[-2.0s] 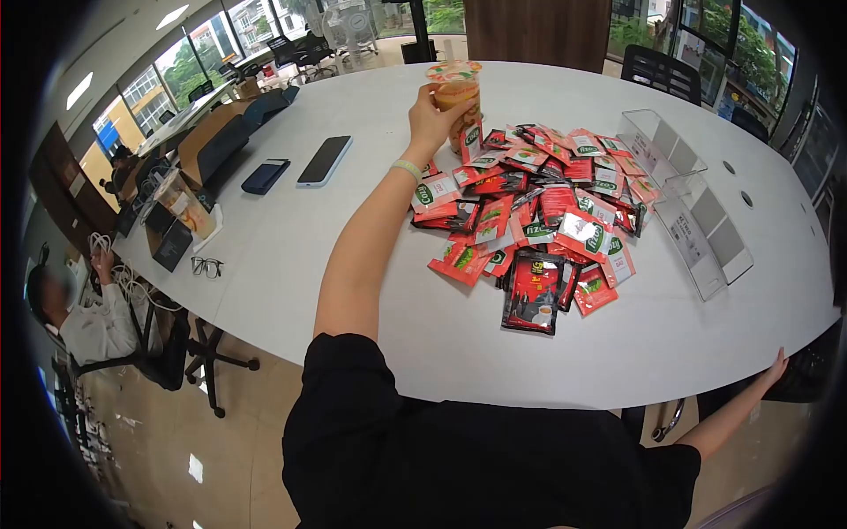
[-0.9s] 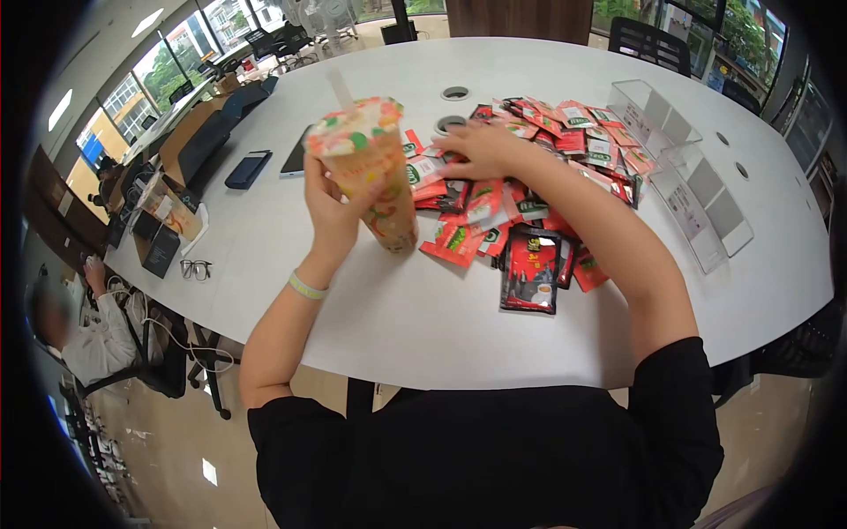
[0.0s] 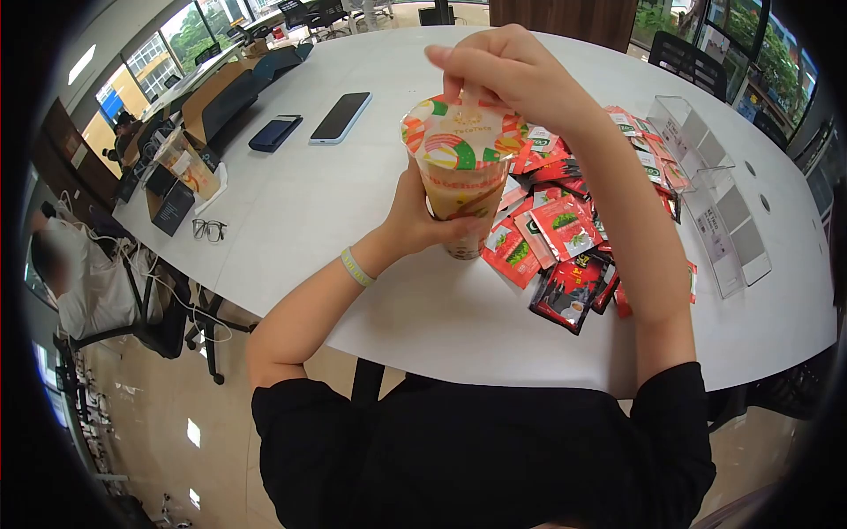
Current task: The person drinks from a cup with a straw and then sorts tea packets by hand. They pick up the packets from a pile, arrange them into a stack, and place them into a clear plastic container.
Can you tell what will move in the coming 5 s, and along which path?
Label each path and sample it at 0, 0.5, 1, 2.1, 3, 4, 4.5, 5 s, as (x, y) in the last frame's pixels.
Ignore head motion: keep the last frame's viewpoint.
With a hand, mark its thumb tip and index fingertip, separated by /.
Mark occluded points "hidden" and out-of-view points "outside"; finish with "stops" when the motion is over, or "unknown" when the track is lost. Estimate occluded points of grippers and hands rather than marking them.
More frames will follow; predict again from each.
translucent drinking straw: (470, 98) (476, 91) (488, 72) (457, 104) hidden hidden hidden hidden
left hand: (477, 225)/(456, 147) (478, 225)/(465, 154) (478, 238)/(468, 160) (474, 229)/(466, 161) (479, 235)/(469, 149) (471, 230)/(474, 158) (469, 231)/(470, 158) (471, 232)/(469, 151)
right hand: (434, 63)/(470, 102) (437, 43)/(468, 75) outside/(493, 11) (429, 80)/(469, 111) (439, 68)/(484, 106) (427, 82)/(466, 108) (433, 77)/(459, 102) (438, 86)/(463, 109)

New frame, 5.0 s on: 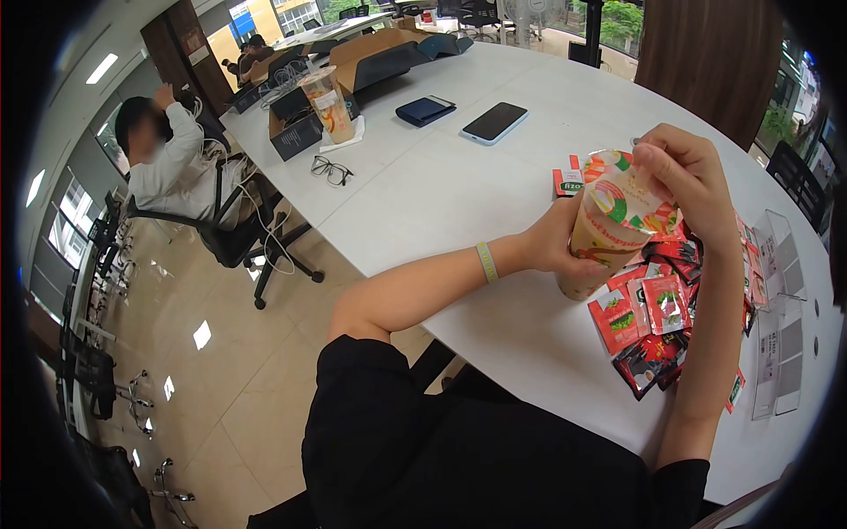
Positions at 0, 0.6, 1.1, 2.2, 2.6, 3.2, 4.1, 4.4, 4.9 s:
bubble tea cup with printed lid: (613, 222) (608, 222) (547, 426) (565, 464) (566, 462) (571, 425) (600, 156) (606, 209) (582, 209)
translucent drinking straw: hidden hidden hidden (531, 527) (534, 522) (550, 474) (587, 52) (606, 114) (592, 133)
left hand: (603, 276)/(621, 205) (597, 280)/(619, 205) (566, 413)/(620, 368) (594, 409)/(613, 405) (550, 451)/(629, 402) (578, 399)/(622, 365) (620, 172)/(605, 124) (621, 248)/(621, 177) (589, 249)/(591, 185)
right hand: (637, 147)/(643, 172) (631, 150)/(633, 168) (595, 469)/(601, 446) (599, 343)/(608, 301) (598, 342)/(608, 304) (597, 342)/(606, 305) (658, 277)/(664, 265) (672, 121)/(650, 117) (640, 131)/(629, 149)

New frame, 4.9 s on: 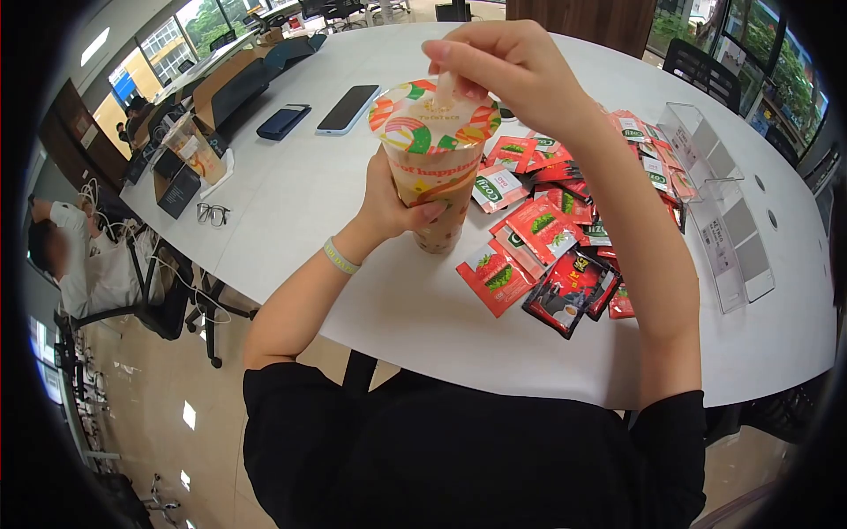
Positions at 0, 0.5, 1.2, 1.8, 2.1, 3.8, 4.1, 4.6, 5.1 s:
bubble tea cup with printed lid: (435, 165) (431, 161) (459, 63) (510, 61) (505, 62) (501, 68) stops
translucent drinking straw: (446, 85) hidden hidden hidden hidden (494, 12) stops
left hand: (440, 207)/(431, 138) (441, 204)/(423, 140) (475, 59)/(445, 38) (531, 72)/(488, 49) (525, 74)/(482, 51) unknown
right hand: (428, 63)/(436, 87) (417, 71)/(436, 69) (631, 102)/(627, 90) (676, 185)/(673, 158) (671, 265)/(670, 222) unknown

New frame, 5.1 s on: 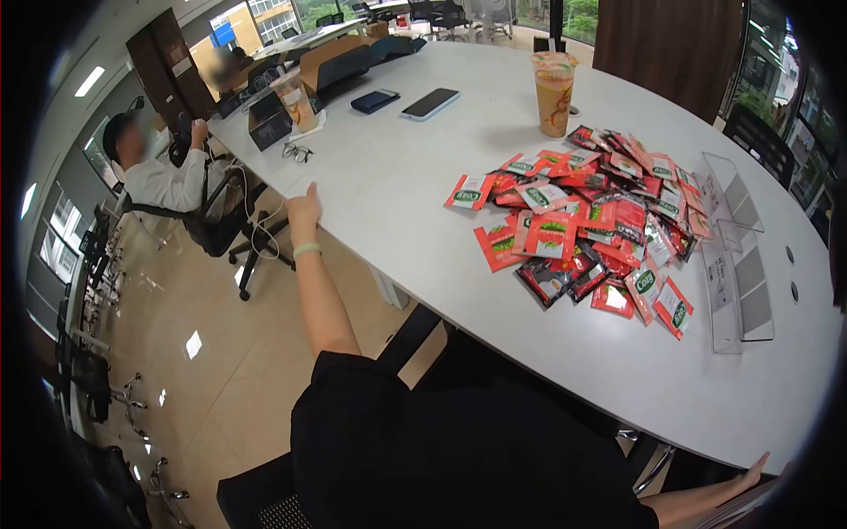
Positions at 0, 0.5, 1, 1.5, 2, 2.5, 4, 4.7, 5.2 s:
clear plastic container: (738, 288) (738, 288) (738, 288) (738, 288) (738, 288) (743, 283) (624, 316) stops
pile of red and black tea packets: (589, 218) (589, 218) (589, 218) (610, 224) (614, 212) (614, 202) (612, 199) (618, 202) (613, 192)
left hand: (314, 181)/(286, 203) (316, 180)/(290, 209) (452, 168)/(434, 135) (583, 220)/(575, 172) (573, 313)/(614, 263) (570, 248)/(601, 231) (469, 135)/(449, 125) (558, 252)/(577, 192) (568, 239)/(585, 184)

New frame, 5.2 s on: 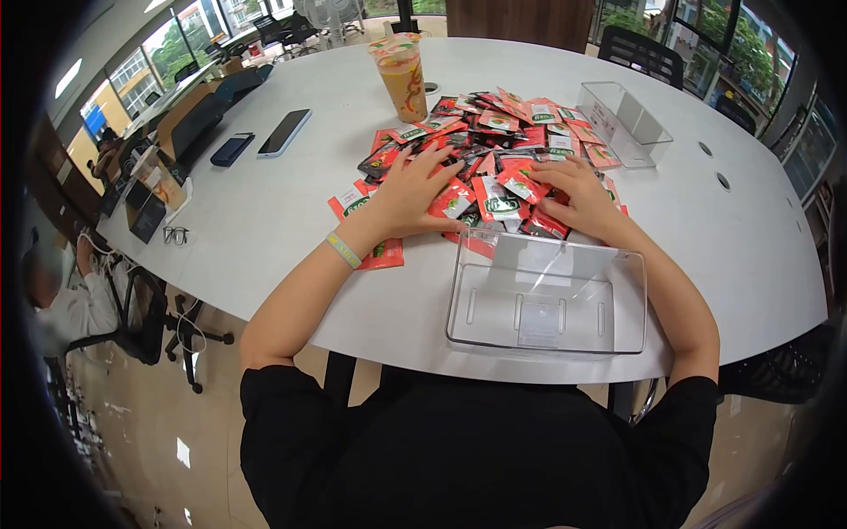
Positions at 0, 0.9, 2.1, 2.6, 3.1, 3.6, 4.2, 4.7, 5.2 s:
small stack of red Cozy tea packets: hidden (450, 160) (501, 190) (496, 190) (505, 187) (502, 191) (502, 188) (509, 176) (515, 168)
left hand: (460, 227)/(459, 163) (452, 162)/(451, 148) (510, 223)/(491, 158) (501, 213)/(482, 148) (400, 397)/(419, 402) (429, 315)/(415, 298) (418, 310)/(402, 292) (414, 314)/(398, 296) (374, 407)/(366, 397)
right hand: (542, 205)/(534, 176) (520, 221)/(515, 208) (539, 204)/(519, 168) (528, 198)/(527, 191) (526, 199)/(527, 197) (524, 203)/(529, 200) (523, 202)/(535, 199) (525, 190)/(544, 192) (535, 175)/(543, 172)

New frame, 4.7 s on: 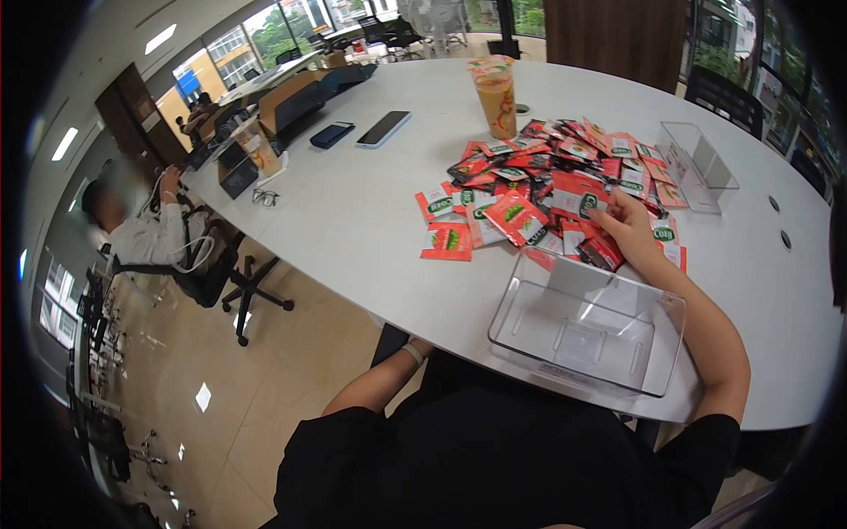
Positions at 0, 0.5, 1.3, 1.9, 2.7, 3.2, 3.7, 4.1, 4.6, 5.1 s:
small stack of red Cozy tea packets: (580, 200) (585, 192) (480, 159) (520, 188) (445, 153) (446, 151) (431, 145) (463, 154) (457, 147) (450, 140)
red tea packet with green leaf print: (516, 218) (516, 218) (515, 216) (524, 188) hidden hidden hidden hidden hidden hidden
left hand: (471, 315)/(461, 296) (410, 377)/(406, 370) (485, 149)/(496, 136) (529, 201)/(526, 189) (452, 164)/(455, 155) (454, 156)/(455, 152) (448, 149)/(443, 146) (476, 165)/(474, 142) (502, 187)/(507, 165) (456, 143)/(454, 137)
right hand: (592, 215)/(609, 219) (601, 201)/(609, 199) (532, 239)/(519, 194) (536, 195)/(541, 183) (533, 214)/(539, 207) (505, 221)/(500, 190) (496, 206)/(510, 181) (526, 156)/(532, 129) (559, 168)/(566, 149) (565, 173)/(571, 153)

